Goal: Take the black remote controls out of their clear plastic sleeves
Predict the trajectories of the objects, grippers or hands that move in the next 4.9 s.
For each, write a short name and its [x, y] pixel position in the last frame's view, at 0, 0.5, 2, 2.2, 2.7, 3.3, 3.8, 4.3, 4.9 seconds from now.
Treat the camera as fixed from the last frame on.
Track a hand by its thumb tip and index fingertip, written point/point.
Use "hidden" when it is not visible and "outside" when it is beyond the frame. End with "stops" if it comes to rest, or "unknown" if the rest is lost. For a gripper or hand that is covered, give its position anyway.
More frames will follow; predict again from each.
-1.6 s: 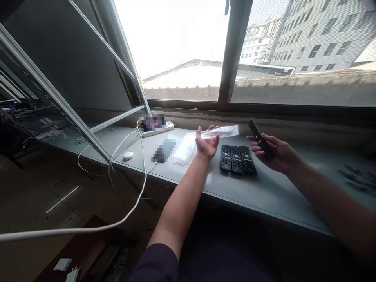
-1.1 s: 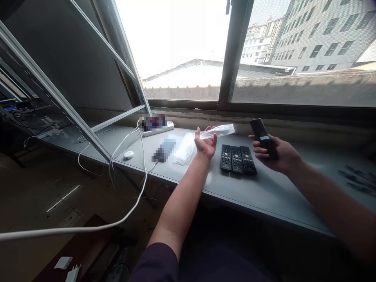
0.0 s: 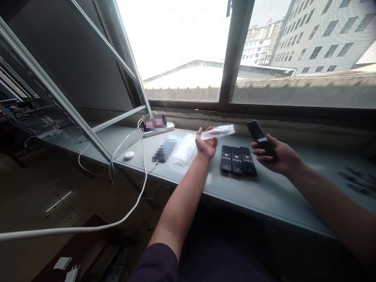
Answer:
black remote control: [262, 141] [261, 142] [266, 141] [257, 144] [259, 139] [252, 149] [248, 140] [249, 149] [243, 143]
clear plastic sleeve: [216, 132] [216, 132] [215, 133] [215, 132] [215, 133] [216, 132] [211, 130] [220, 135] [208, 132]
left hand: [201, 128]/[210, 126] [201, 128]/[211, 126] [200, 129]/[209, 127] [200, 129]/[209, 127] [200, 128]/[209, 127] [200, 127]/[210, 126] [200, 127]/[202, 124] [220, 128]/[221, 127] [215, 126]/[216, 128]
right hand: [264, 136]/[255, 134] [265, 135]/[254, 134] [253, 144]/[255, 138] [251, 146]/[253, 141] [253, 139]/[251, 141] [248, 148]/[245, 143] [247, 144]/[247, 137] [242, 150]/[241, 145] [245, 147]/[244, 144]

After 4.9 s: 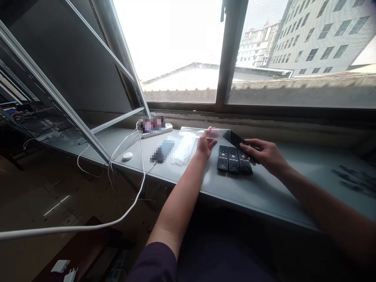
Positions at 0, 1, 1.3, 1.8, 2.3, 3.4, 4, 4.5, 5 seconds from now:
black remote control: [239, 143] [230, 140] [230, 140] [230, 138] [231, 138] [218, 133] [216, 131] [215, 131] [218, 134]
clear plastic sleeve: [206, 132] [200, 127] [207, 127] [209, 126] [215, 128] [207, 128] [215, 130] [218, 132] [220, 133]
left hand: [211, 127]/[213, 128] [224, 130]/[221, 132] [230, 135]/[226, 135] [222, 131]/[219, 131] [227, 132]/[224, 133] [214, 128]/[210, 128] [226, 132]/[224, 133] [232, 136]/[230, 138] unknown

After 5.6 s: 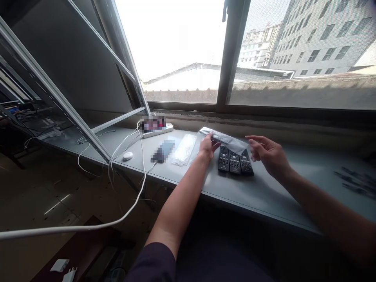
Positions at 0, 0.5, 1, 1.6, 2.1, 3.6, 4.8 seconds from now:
black remote control: [222, 139] [236, 150] [253, 153] [259, 164] [259, 165] hidden hidden
clear plastic sleeve: [224, 140] [239, 153] [254, 155] [260, 167] [261, 168] hidden hidden
remote in clear plastic sleeve: hidden [201, 153] [201, 153] [201, 153] [200, 157] hidden [210, 160]
left hand: [213, 131]/[214, 134] [238, 138]/[234, 137] [223, 131]/[225, 131] [228, 134]/[223, 131] [222, 144]/[223, 142] [231, 145]/[228, 147] [208, 140]/[204, 139]
right hand: [247, 141]/[245, 140] [238, 149]/[238, 139] [251, 150]/[247, 146] [247, 158]/[252, 156] [248, 152]/[251, 152] [236, 155]/[238, 153] [240, 154]/[241, 150]

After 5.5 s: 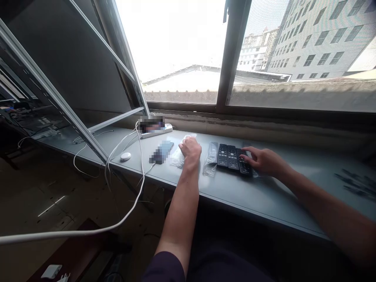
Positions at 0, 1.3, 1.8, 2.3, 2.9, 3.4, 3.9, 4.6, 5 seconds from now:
clear plastic sleeve: [184, 150] [228, 145] [218, 140] [222, 138] [229, 138] [219, 139] stops
left hand: [196, 143]/[196, 143] [223, 130]/[222, 130] [217, 135]/[216, 128] [216, 135]/[215, 123] [207, 125]/[217, 126] [228, 138]/[231, 136] [226, 136]/[228, 132] [227, 136]/[228, 134] [226, 137]/[228, 136]
right hand: [242, 155]/[241, 151] [240, 157]/[233, 141] [238, 154]/[237, 143] [238, 153]/[237, 152] [251, 146]/[245, 144] [247, 148]/[241, 140] [243, 151]/[236, 143] [243, 151]/[236, 146] [242, 153]/[234, 146]

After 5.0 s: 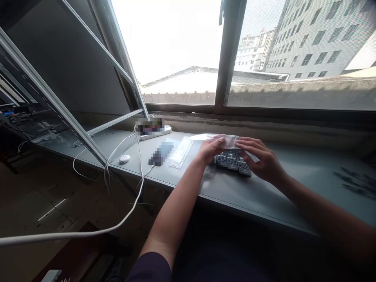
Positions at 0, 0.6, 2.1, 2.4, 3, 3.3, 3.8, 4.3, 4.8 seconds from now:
black remote control: [243, 164] [243, 164] [243, 164] [243, 164] [245, 166] [247, 158] [255, 138] [251, 142] [254, 137]
left hand: [225, 138]/[226, 136] [218, 135]/[227, 135] [203, 133]/[209, 128] [202, 133]/[206, 128] [203, 135]/[206, 128] [203, 136]/[206, 128] [203, 136]/[206, 128] [205, 137]/[208, 129] [209, 133]/[212, 127]
right hand: [240, 153]/[232, 146] [237, 158]/[230, 148] [240, 152]/[236, 144] [235, 161]/[233, 155] [244, 182]/[233, 157] [243, 163]/[237, 153] [267, 130]/[261, 134] [268, 132]/[265, 138] [261, 139]/[258, 135]

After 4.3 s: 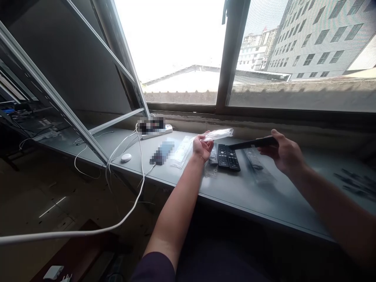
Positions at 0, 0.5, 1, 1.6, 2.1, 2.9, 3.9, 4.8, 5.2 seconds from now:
black remote control: [253, 143] [258, 138] [263, 142] [259, 143] [260, 144] [261, 148] [256, 146] [254, 148] [251, 141]
clear plastic sleeve: [216, 136] [217, 134] [208, 130] [215, 134] [216, 135] [216, 136] [216, 137] [211, 135] [211, 134]
left hand: [206, 137]/[209, 129] [210, 133]/[214, 127] [201, 134]/[202, 125] [208, 133]/[212, 126] [209, 133]/[213, 127] [209, 133]/[213, 127] [211, 134]/[213, 130] stops
right hand: [269, 133]/[266, 138] [262, 140]/[259, 136] [263, 135]/[252, 137] [259, 139]/[248, 139] [261, 139]/[248, 138] [262, 138]/[252, 137] [256, 140]/[249, 139] [249, 148]/[254, 141] [249, 142]/[249, 141]

